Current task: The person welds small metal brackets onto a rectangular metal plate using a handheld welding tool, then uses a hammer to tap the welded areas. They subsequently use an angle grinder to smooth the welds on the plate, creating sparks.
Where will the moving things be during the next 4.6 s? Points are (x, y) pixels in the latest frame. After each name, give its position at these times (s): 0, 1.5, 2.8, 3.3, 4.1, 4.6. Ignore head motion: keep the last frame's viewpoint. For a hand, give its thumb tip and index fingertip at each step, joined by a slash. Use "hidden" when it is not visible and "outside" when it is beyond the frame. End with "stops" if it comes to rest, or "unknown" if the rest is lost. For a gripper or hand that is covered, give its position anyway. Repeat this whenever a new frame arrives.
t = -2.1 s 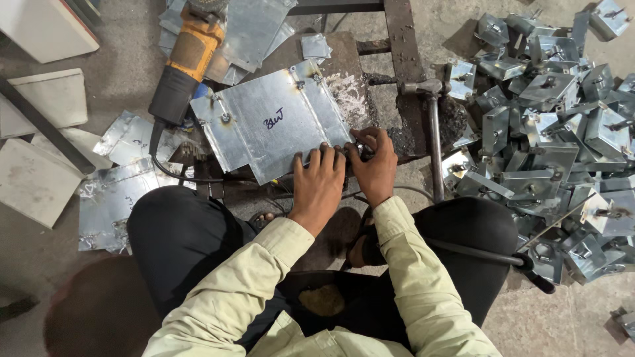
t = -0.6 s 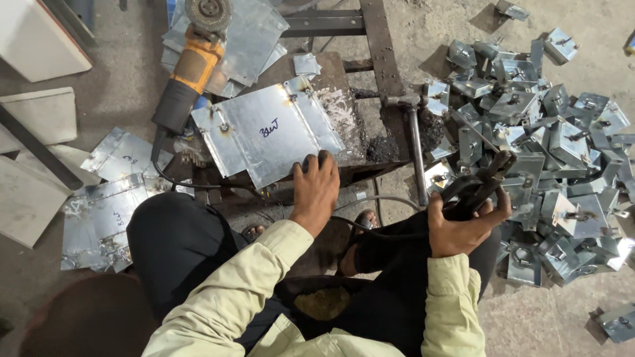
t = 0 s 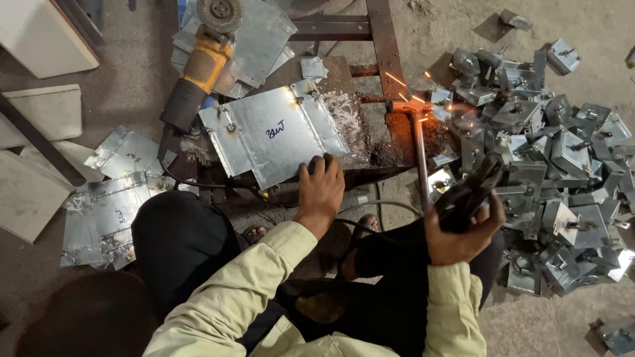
black welding electrode holder: (471, 192) (378, 208) (391, 207) (389, 206) (404, 205) (402, 203)
right hand: (432, 206)/(492, 193) (357, 233)/(392, 196) (366, 233)/(403, 195) (364, 233)/(404, 193) (376, 225)/(417, 196) (374, 225)/(412, 196)

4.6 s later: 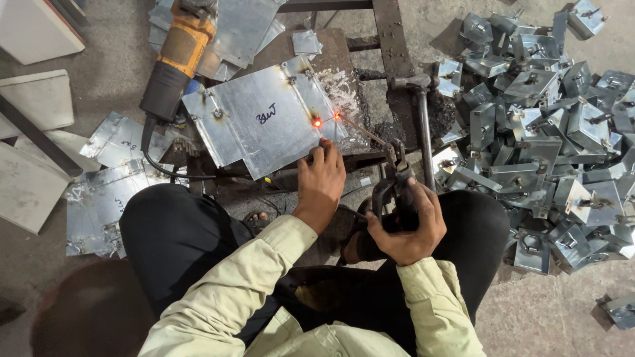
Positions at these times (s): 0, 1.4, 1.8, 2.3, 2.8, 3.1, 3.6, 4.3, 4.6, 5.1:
black welding electrode holder: (403, 186) (391, 213) (385, 216) (380, 214) (392, 216) (384, 212) (383, 210) (400, 210) (400, 207) (554, 238)
left hand: (331, 174)/(331, 148) (279, 157)/(281, 152) (284, 154)/(286, 148) (280, 158)/(283, 153) (286, 154)/(285, 151) (283, 153)/(285, 150) (281, 156)/(284, 151) (282, 153)/(284, 149) (283, 154)/(285, 148) (283, 153)/(283, 143)
right hand: (374, 211)/(413, 179) (369, 237)/(406, 205) (368, 240)/(401, 208) (366, 239)/(398, 207) (368, 240)/(408, 210) (366, 237)/(398, 206) (367, 236)/(399, 204) (372, 232)/(415, 202) (374, 232)/(416, 203) (579, 250)/(551, 223)

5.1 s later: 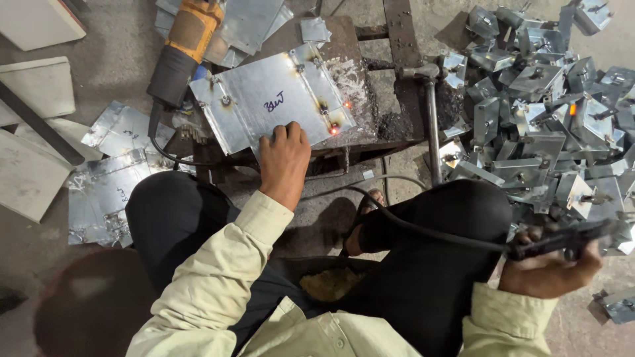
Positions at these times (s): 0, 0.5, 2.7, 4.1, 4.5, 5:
rectangular metal plate with black writing: (273, 103) (274, 100) (400, 85) stops
black welding electrode holder: (570, 238) (543, 270) (544, 249) (556, 195) (478, 146) (426, 172)
steel-handled hammer: (433, 119) (433, 119) hidden (435, 71) (430, 59) (431, 58)
right hand: (593, 252)/(565, 224) (566, 213)/(566, 207) (530, 100)/(537, 89) (555, 209)/(544, 191) (418, 172)/(481, 155) (395, 202)/(435, 174)

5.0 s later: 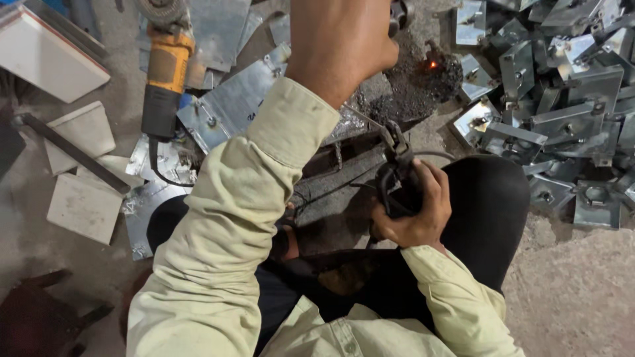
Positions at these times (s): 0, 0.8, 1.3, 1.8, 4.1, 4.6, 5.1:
black welding electrode holder: (403, 165) (389, 164) (392, 164) (396, 156) (389, 154) (587, 193) (573, 249)
steel-handled hammer: (398, 20) (396, 9) (397, 6) hidden hidden hidden (396, 7)
right hand: (383, 197)/(420, 162) (368, 195)/(401, 158) (372, 195)/(408, 161) (373, 193)/(411, 155) (368, 190)/(403, 151) (568, 194)/(606, 171) (608, 240)/(605, 243)

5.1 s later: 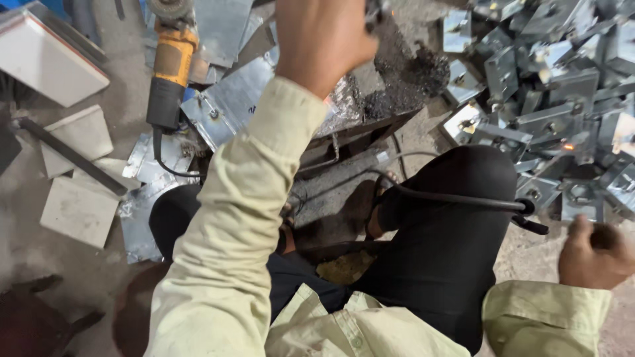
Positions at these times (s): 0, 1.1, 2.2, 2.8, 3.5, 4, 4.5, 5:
rectangular metal plate with black writing: (250, 105) (260, 112) (264, 121) (245, 114) (250, 115) (261, 115) (264, 117) (268, 116)
steel-handled hammer: (374, 15) (375, 150) (436, 83) (433, 81) (433, 64) (424, 67) (409, 61) (284, 120)
left hand: (362, 31)/(356, 12) (282, 178)/(267, 155) (303, 163)/(295, 150) (214, 101)/(204, 90) (217, 96)/(211, 85) (227, 94)/(220, 85) (227, 97)/(217, 83) (228, 93)/(218, 79)
right hand: (575, 228)/(573, 231) (369, 160)/(351, 148) (430, 78)/(422, 59) (437, 72)/(434, 73) (434, 62)/(434, 50) (427, 64)/(434, 54) (429, 38)/(453, 10) outside

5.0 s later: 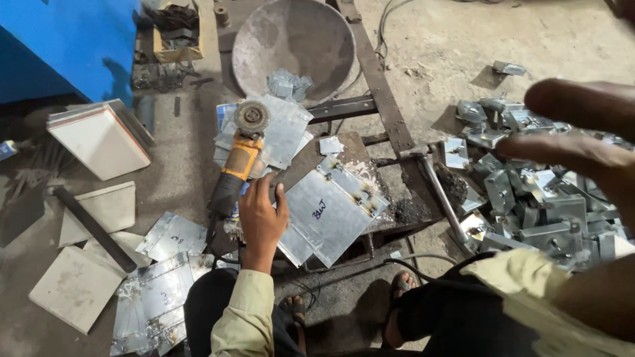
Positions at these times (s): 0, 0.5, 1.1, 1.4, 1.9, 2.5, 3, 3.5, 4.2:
rectangular metal plate with black writing: (319, 210) (320, 211) (308, 233) (319, 217) (316, 237) (315, 229) (312, 229) (312, 228) (312, 223)
small square metal piece: (330, 145) (330, 145) (330, 145) (330, 145) (330, 145) (336, 153) (344, 148) (350, 149) (385, 165)
left hand: (281, 188)/(275, 176) (279, 185)/(272, 175) (268, 202)/(261, 191) (277, 186)/(268, 176) (277, 204)/(268, 191) (276, 201)/(267, 188) (278, 202)/(271, 190) (280, 201)/(272, 192) (278, 199)/(270, 186)
right hand: (556, 113)/(559, 80) (552, 99)/(561, 71) (605, 74)/(617, 44) (545, 89)/(555, 61) (386, 133)/(383, 116) (342, 151)/(338, 141) (356, 141)/(354, 134) (361, 142)/(362, 143) (404, 173)/(403, 166)

